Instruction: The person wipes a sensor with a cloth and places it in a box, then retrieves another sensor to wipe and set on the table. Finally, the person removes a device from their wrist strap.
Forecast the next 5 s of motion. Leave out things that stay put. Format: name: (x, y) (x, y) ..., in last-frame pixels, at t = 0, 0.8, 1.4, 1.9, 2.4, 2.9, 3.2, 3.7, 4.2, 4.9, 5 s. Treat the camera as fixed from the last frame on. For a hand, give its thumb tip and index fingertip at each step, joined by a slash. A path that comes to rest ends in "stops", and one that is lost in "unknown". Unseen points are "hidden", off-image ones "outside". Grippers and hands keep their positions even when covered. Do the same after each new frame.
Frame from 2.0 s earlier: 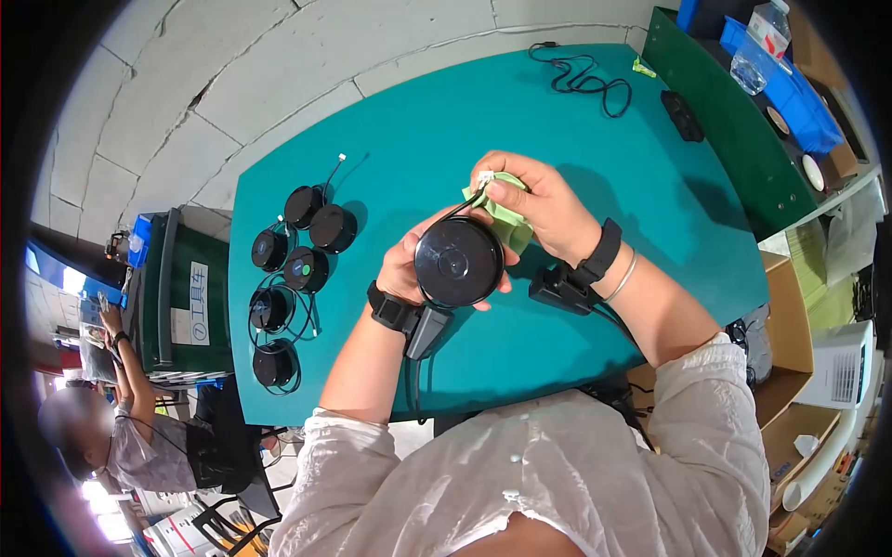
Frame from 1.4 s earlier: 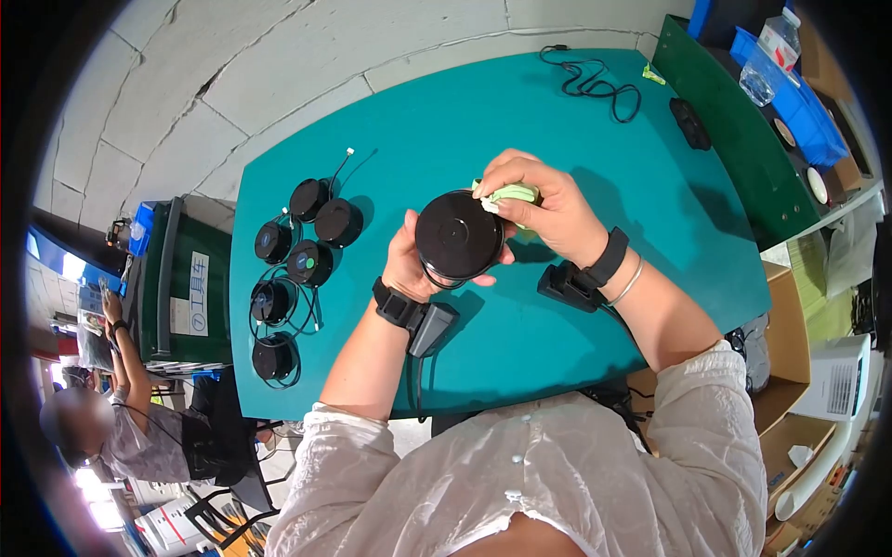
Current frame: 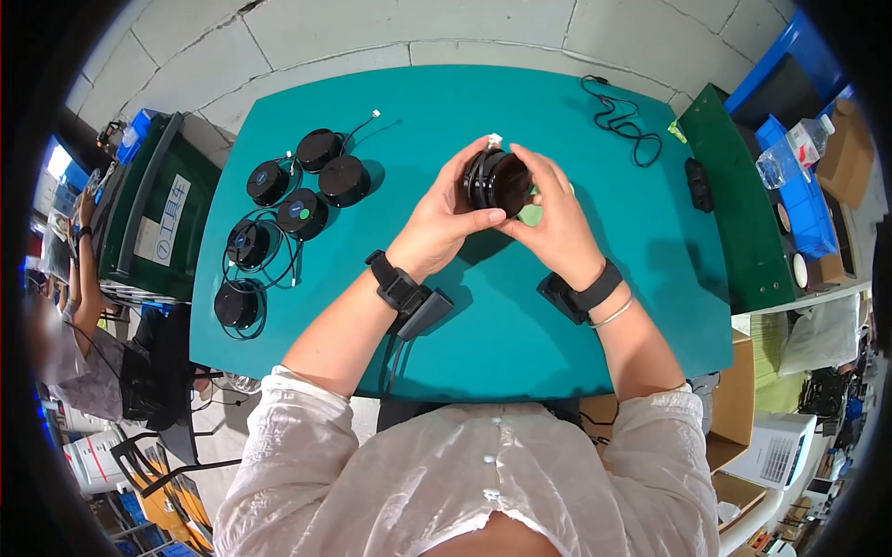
round black sensor with cable: (498, 182) (501, 189) (512, 213) (491, 184) (510, 173) (494, 192) (502, 180) (416, 154) (295, 190) (320, 179) (320, 179)
left hand: (505, 211)/(489, 144) (492, 190)/(487, 160) (499, 202)/(480, 161) (463, 178)/(473, 152) (490, 193)/(489, 160) (486, 200)/(480, 153) (489, 206)/(481, 154) (391, 141)/(392, 140) (271, 180)/(288, 176) (338, 155)/(326, 138) (416, 164)/(421, 150)
right hand: (499, 224)/(516, 147) (512, 194)/(520, 166) (512, 203)/(505, 165) (510, 195)/(519, 158) (523, 180)/(519, 163) (502, 212)/(503, 166) (512, 202)/(516, 155) (544, 170)/(536, 157) (548, 173)/(539, 163) (555, 171)/(545, 157) (576, 164)/(563, 148)

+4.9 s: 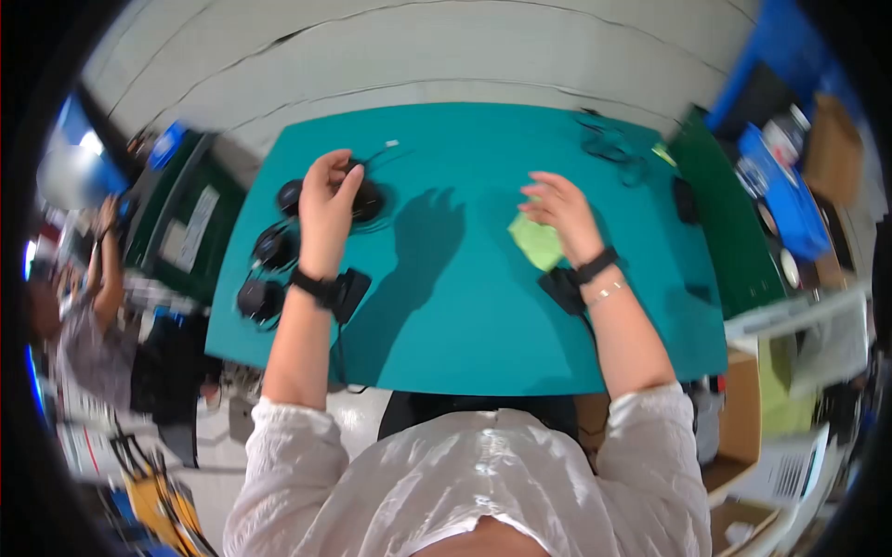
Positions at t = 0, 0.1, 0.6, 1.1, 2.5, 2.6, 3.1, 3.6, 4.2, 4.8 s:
light green cloth: (537, 237) (537, 237) (537, 237) (537, 237) (537, 237) (537, 237) (537, 237) (538, 227) (532, 221) (453, 197)
round black sensor with cable: hidden hidden hidden (685, 455) (776, 398) (720, 270) (465, 204) (475, 203) (466, 201) (471, 217)
left hand: (358, 171)/(349, 158) (419, 178)/(424, 168) (459, 224)/(469, 219) (429, 217)/(437, 212) (497, 226)/(522, 209) (479, 214)/(505, 201) (436, 181)/(475, 182) (447, 183)/(484, 183) (432, 180)/(481, 190) (457, 199)/(478, 190)
right hand: (539, 188)/(532, 178) (554, 179)/(545, 168) (734, 409)/(730, 406) (678, 460)/(683, 460) (770, 428)/(807, 369) (729, 310)/(757, 218) (473, 197)/(455, 172) (540, 221)/(544, 222) (538, 206)/(543, 205) (448, 263)/(454, 197)

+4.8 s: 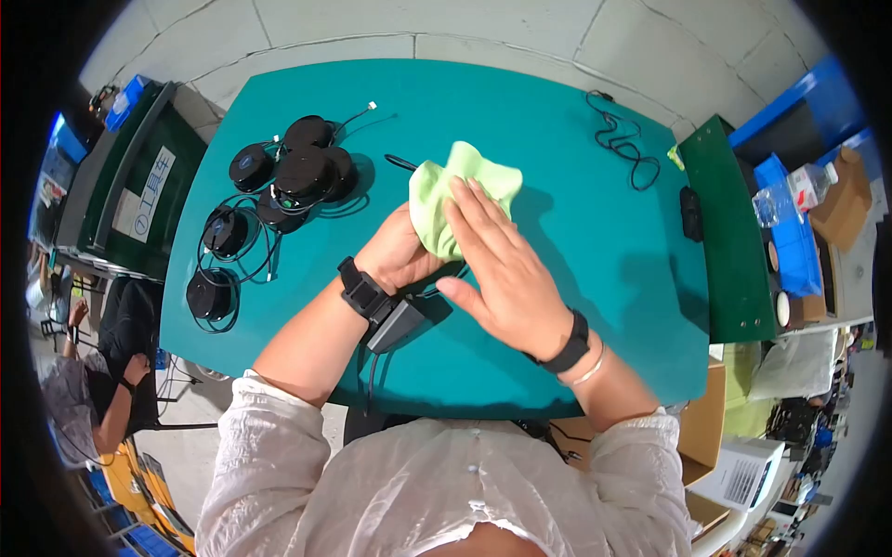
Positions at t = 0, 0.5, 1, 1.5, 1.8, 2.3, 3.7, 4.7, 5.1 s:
light green cloth: (453, 195) (468, 191) (446, 211) (450, 235) (481, 225) (509, 224) (467, 203) (466, 201) (495, 215)
round black sensor with cable: (471, 220) (475, 239) hidden hidden hidden (497, 263) hidden hidden (474, 228)
left hand: (455, 195)/(479, 180) (461, 212)/(486, 189) (430, 183)/(465, 177) (468, 213)/(492, 197) (486, 244)/(501, 213) (505, 298)/(508, 217) (431, 182)/(479, 180) (455, 201)/(475, 183) (474, 220)/(479, 185)
right hand: (441, 285)/(457, 200) (467, 254)/(485, 174) (476, 256)/(462, 209) (478, 257)/(477, 210) (500, 233)/(505, 203) (524, 217)/(514, 196) (483, 239)/(472, 188) (474, 246)/(468, 186) (483, 243)/(514, 198)

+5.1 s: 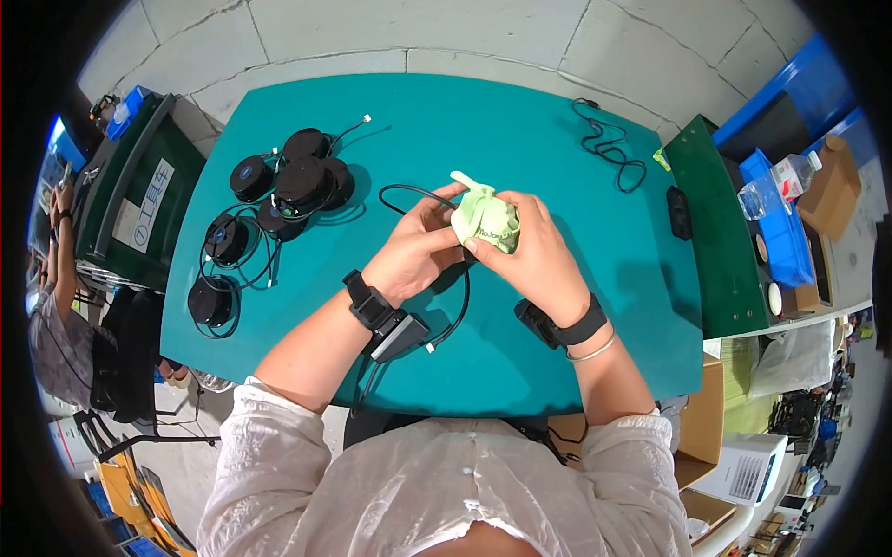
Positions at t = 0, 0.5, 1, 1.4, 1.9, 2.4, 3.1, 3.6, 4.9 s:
light green cloth: (485, 217) (481, 196) (524, 214) (490, 252) (525, 166) (506, 207) (546, 213) (565, 239) (565, 239)
round black sensor with cable: (466, 230) (459, 204) (477, 203) (483, 212) (511, 202) (472, 217) (443, 185) (478, 219) (471, 233)
left hand: (465, 221)/(470, 190) (458, 216)/(467, 179) (444, 196)/(470, 186) (474, 245)/(478, 173) (483, 254)/(491, 256) (475, 230)/(475, 198) (422, 181)/(448, 174) (470, 241)/(469, 195) (465, 237)/(464, 177)
right hand: (474, 243)/(503, 201) (482, 230)/(498, 181) (512, 218)/(504, 182) (501, 210)/(473, 209) (503, 223)/(534, 149) (500, 241)/(505, 163) (557, 208)/(549, 195) (484, 239)/(491, 193) (508, 215)/(522, 176)

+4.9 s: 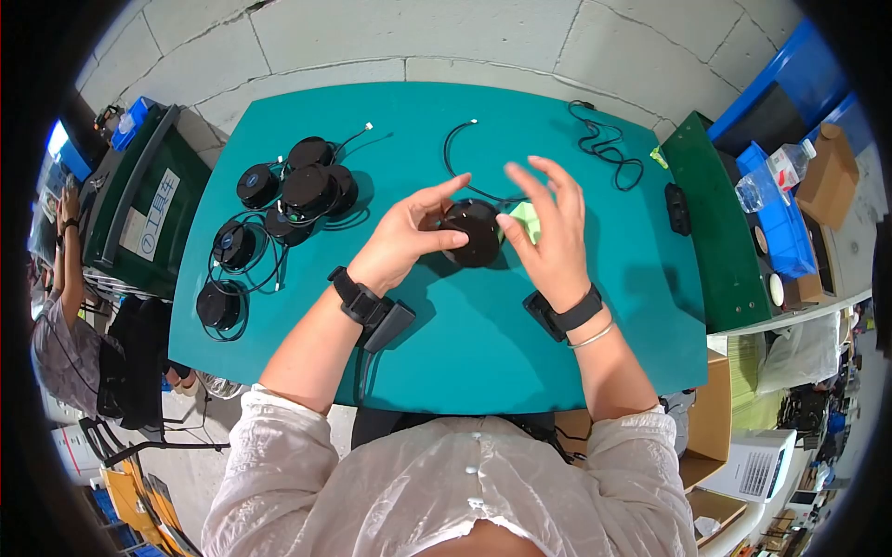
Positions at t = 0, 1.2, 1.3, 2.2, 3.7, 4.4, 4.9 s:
round black sensor with cable: (471, 233) (452, 228) (453, 223) (486, 211) (466, 204) (458, 200) (465, 227)
left hand: (465, 236)/(463, 179) (439, 212)/(458, 192) (440, 211)/(464, 197) (471, 224)/(475, 193) (454, 205)/(464, 184) (458, 212)/(456, 178) (475, 241)/(473, 195)
right hand: (505, 213)/(517, 175) (466, 288)/(470, 195) (464, 278)/(474, 195) (485, 230)/(518, 164) (477, 244)/(492, 180) (485, 240)/(492, 181) (477, 250)/(476, 192)

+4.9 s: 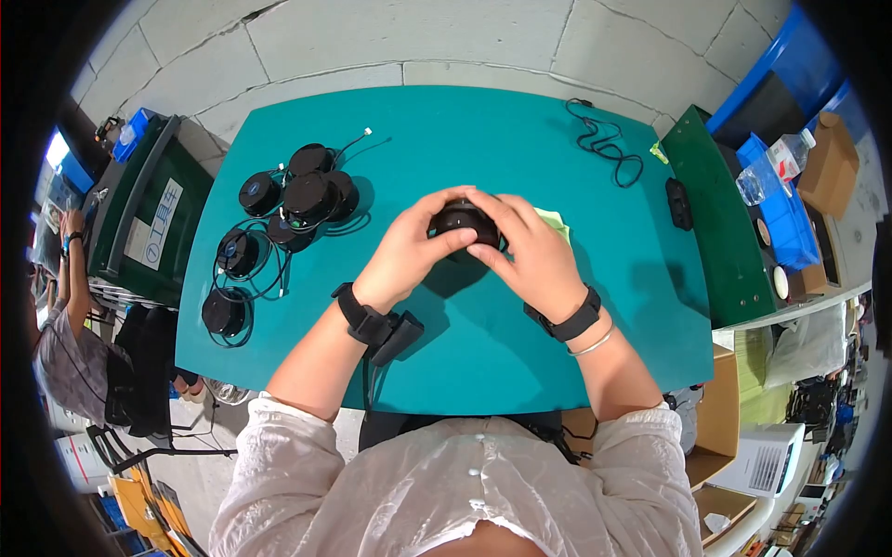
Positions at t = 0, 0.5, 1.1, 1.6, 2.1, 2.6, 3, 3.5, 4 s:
round black sensor with cable: (464, 228) (473, 231) (482, 250) (477, 267) (475, 293) (494, 269) (494, 270) (488, 253) (495, 222)
left hand: (475, 242)/(471, 197) (473, 240)/(462, 174) (486, 244)/(485, 216) (459, 220)/(495, 246) (477, 253)/(510, 268) (495, 253)/(501, 223) (499, 268)/(496, 217) (485, 241)/(489, 218) (461, 211)/(479, 201)
right hand: (477, 251)/(474, 194) (482, 255)/(477, 201) (489, 234)/(490, 209) (527, 204)/(516, 203) (526, 203)/(528, 214) (525, 204)/(514, 193) (531, 200)/(514, 202) (520, 209)/(509, 203) (478, 256)/(504, 186)

